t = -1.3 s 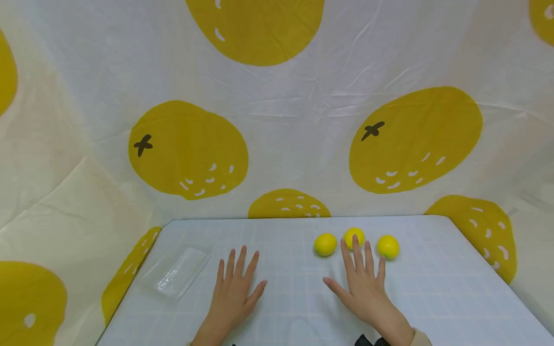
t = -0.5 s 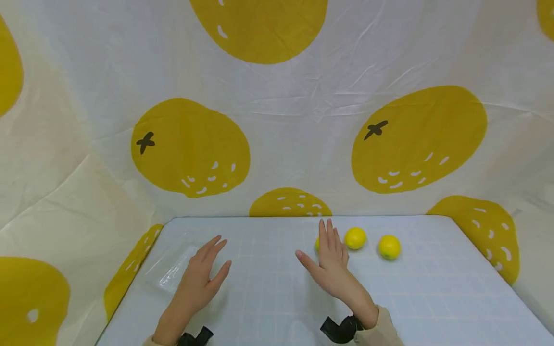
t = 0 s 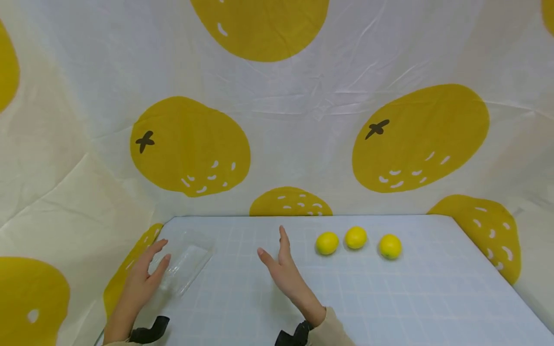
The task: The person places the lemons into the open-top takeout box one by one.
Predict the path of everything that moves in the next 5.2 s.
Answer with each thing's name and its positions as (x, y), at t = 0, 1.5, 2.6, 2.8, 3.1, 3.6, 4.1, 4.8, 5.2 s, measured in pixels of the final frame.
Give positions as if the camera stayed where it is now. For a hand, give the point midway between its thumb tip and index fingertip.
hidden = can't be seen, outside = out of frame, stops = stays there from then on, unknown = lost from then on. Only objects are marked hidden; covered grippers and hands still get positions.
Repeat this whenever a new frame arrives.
clear plastic takeout box: (181, 265) (181, 265) (209, 269) (216, 269) (226, 270) (247, 275) (266, 281) (291, 284) (300, 285)
left hand: (164, 251) (149, 265) (178, 271) (187, 275) (200, 277) (223, 284) (244, 290) (268, 297) (278, 297)
right hand: (270, 238) (185, 288) (219, 289) (228, 289) (243, 290) (267, 296) (289, 302) (316, 299) (324, 295)

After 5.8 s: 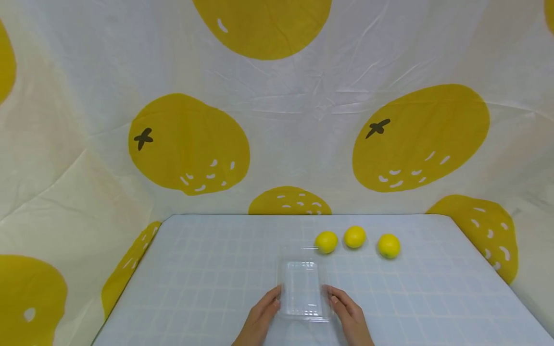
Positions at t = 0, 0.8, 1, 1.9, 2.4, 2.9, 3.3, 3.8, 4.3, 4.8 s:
yellow lemon: (326, 242) (326, 242) (326, 242) (325, 243) (325, 244) (328, 249) (332, 255) (339, 262) (339, 254) (310, 254)
left hand: (280, 297) (278, 293) (279, 288) (292, 299) stops
right hand: (327, 294) (339, 280) (343, 263) (327, 242) (324, 248) (326, 254) (328, 259) (336, 265) (336, 257) (306, 257)

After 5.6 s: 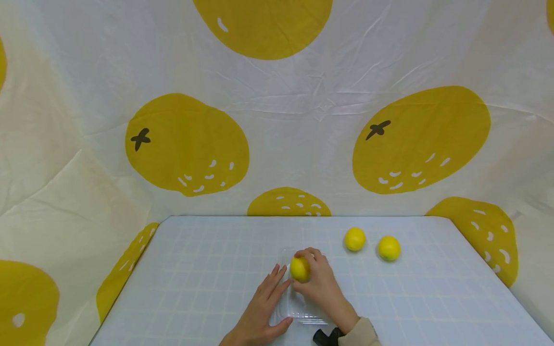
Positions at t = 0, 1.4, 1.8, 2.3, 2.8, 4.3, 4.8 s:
right hand: (294, 273) (291, 273) (292, 273) (299, 269) (314, 257) (387, 245) (388, 246)

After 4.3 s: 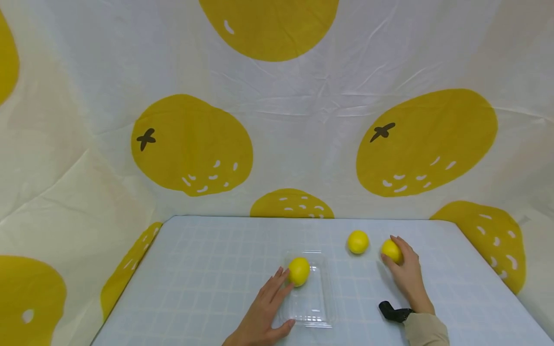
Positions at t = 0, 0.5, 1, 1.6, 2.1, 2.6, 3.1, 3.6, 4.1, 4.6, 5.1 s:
yellow lemon: (391, 251) (392, 252) (392, 253) (393, 256) (394, 255) (390, 247) (378, 237) (348, 245) (323, 267) (316, 278) (315, 283)
right hand: (390, 248) (392, 249) (393, 252) (393, 255) (394, 253) (392, 246) (378, 237) (347, 245) (318, 269) (310, 284) (310, 288)

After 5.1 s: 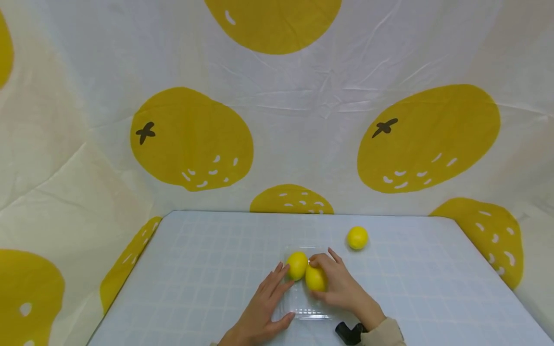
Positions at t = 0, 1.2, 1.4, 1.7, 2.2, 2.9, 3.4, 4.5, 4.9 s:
right hand: (310, 284) (305, 287) (305, 287) (306, 284) (318, 263) (350, 236) (353, 239) (349, 246) (350, 247)

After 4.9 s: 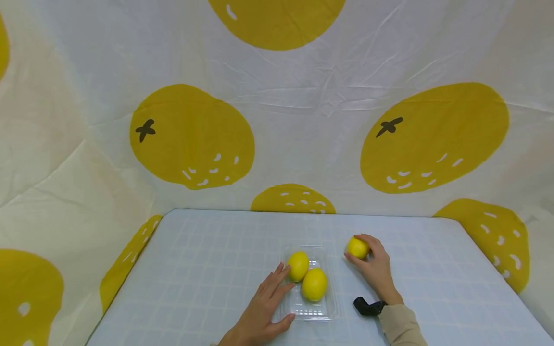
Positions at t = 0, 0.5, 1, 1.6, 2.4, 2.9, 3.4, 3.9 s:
yellow lemon: (357, 248) (358, 245) (346, 244) (313, 273) (298, 297) stops
right hand: (352, 248) (353, 244) (340, 246) (308, 276) (292, 305) (292, 305) (302, 302) (298, 300)

